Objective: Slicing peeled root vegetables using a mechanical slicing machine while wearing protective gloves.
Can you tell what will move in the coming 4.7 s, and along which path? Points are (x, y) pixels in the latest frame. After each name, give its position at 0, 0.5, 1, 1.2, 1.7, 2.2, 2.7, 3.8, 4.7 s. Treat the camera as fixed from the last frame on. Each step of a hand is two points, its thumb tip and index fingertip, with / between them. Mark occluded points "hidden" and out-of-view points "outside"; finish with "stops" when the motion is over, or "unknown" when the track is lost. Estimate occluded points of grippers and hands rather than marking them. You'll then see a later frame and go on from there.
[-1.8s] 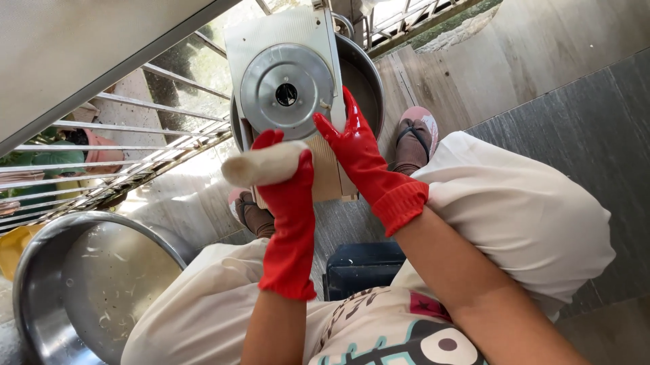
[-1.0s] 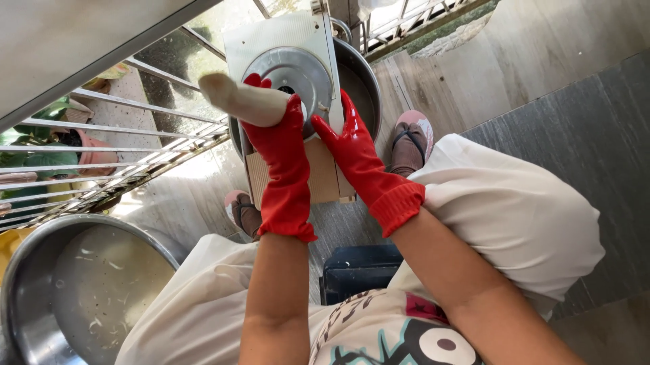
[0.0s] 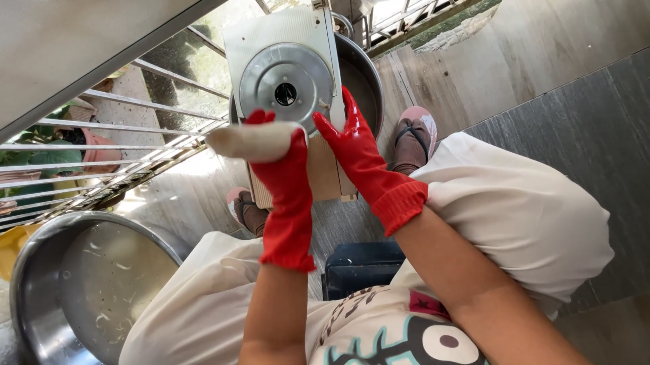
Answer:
peeled white root vegetable: (256, 142) (260, 160) (263, 170) (252, 117) (257, 138) (262, 159) (264, 170) (250, 99) (270, 155)
left hand: (310, 127)/(249, 110) (314, 139)/(254, 124) (317, 148)/(258, 131) (310, 109)/(250, 96) (308, 127)/(255, 111) (317, 145)/(260, 126) (320, 147)/(260, 129) (294, 91)/(235, 81) (306, 143)/(255, 119)

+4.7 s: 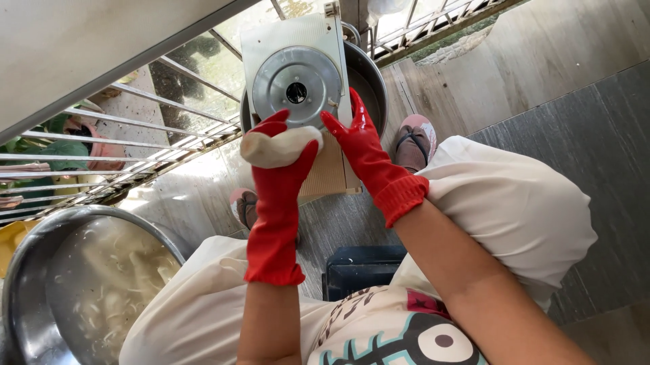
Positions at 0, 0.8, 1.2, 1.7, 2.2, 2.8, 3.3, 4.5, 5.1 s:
peeled white root vegetable: (281, 147) (285, 161) (278, 134) (279, 153) (279, 163) (274, 144) (279, 162) (271, 137) (264, 103)
left hand: (316, 136)/(269, 113) (327, 155)/(294, 137) (320, 120)/(288, 102) (321, 145)/(294, 128) (323, 146)/(282, 129) (312, 138)/(281, 120) (322, 143)/(279, 126) (313, 128)/(270, 106) (308, 100)/(261, 79)

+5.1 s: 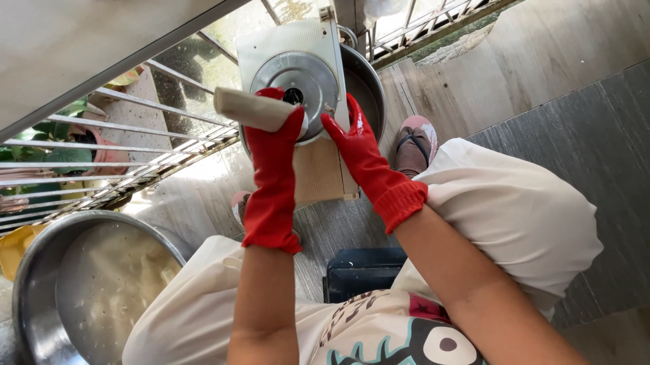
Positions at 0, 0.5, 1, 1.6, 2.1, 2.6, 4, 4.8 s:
peeled white root vegetable: (258, 112) (271, 151) (275, 170) (267, 151) (270, 165) (270, 171) (258, 109) (266, 172)
left hand: (301, 107)/(254, 88) (316, 143)/(278, 127) (316, 153)/(276, 139) (314, 136)/(275, 122) (318, 148)/(274, 133) (319, 152)/(274, 138) (312, 105)/(266, 91) (314, 156)/(273, 141)

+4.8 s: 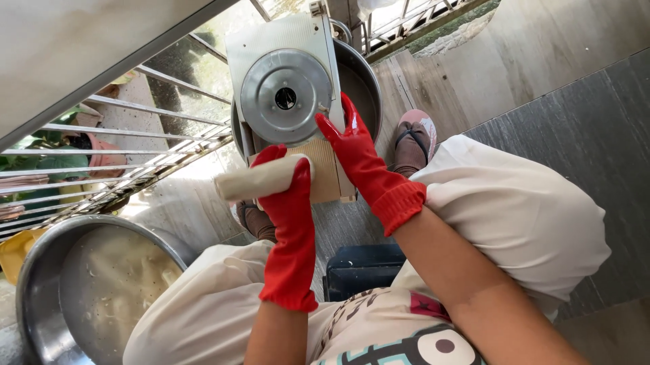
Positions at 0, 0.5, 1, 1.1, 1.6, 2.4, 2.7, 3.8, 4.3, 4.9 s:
peeled white root vegetable: (261, 178) (262, 180) (258, 162) (259, 179) (257, 176) (245, 107) (264, 153) (277, 184) (278, 153) (276, 181)
left hand: (310, 159)/(266, 146) (311, 157)/(267, 144) (307, 142)/(261, 128) (308, 156)/(262, 143) (305, 153)/(261, 140) (285, 102)/(242, 79) (302, 135)/(248, 117) (304, 164)/(278, 150) (306, 144)/(286, 134) (304, 164)/(279, 155)

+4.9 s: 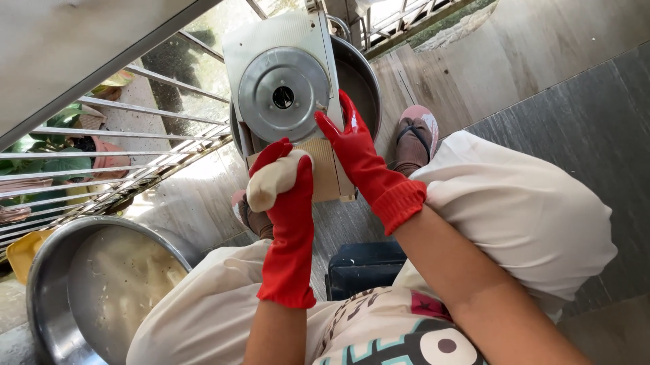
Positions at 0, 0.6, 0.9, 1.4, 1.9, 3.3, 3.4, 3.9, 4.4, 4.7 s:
peeled white root vegetable: (276, 178) (272, 174) (264, 114) (258, 109) (261, 111) (274, 163) (280, 167) (270, 119) (256, 98) (273, 164)
left hand: (303, 161)/(279, 153) (310, 153)/(273, 144) (304, 102)/(261, 92) (298, 101)/(261, 91) (300, 101)/(257, 91) (312, 152)/(276, 136) (313, 155)/(278, 139) (309, 114)/(269, 98) (301, 97)/(256, 84) (307, 145)/(268, 132)
right hand: (317, 120)/(342, 95) (316, 118)/(341, 93) (317, 119)/(343, 94) (316, 119)/(342, 94) (317, 120)/(342, 95) (319, 128)/(342, 99) stops

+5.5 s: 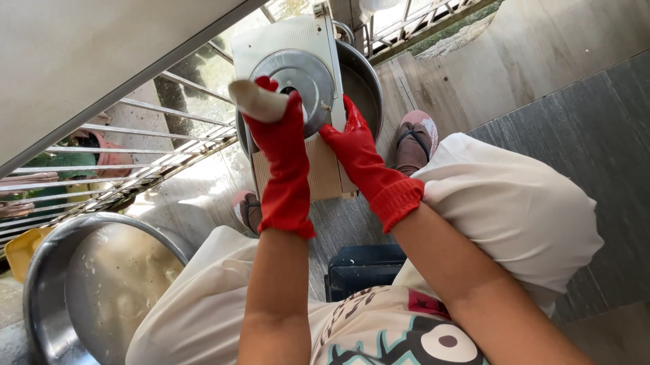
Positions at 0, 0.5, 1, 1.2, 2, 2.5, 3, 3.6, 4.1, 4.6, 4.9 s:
peeled white root vegetable: (261, 102) (266, 120) (275, 148) (262, 96) (276, 157) (273, 141) (265, 117) (271, 132) (262, 113) (253, 91) (262, 114)
left hand: (300, 99)/(262, 84) (301, 115)/(262, 98) (311, 138)/(278, 123) (315, 139)/(281, 121) (310, 142)/(277, 125) (306, 135)/(267, 111) (304, 120)/(260, 98) (314, 119)/(265, 108) (300, 114)/(255, 94) (292, 86)/(246, 73) (295, 111)/(247, 91)

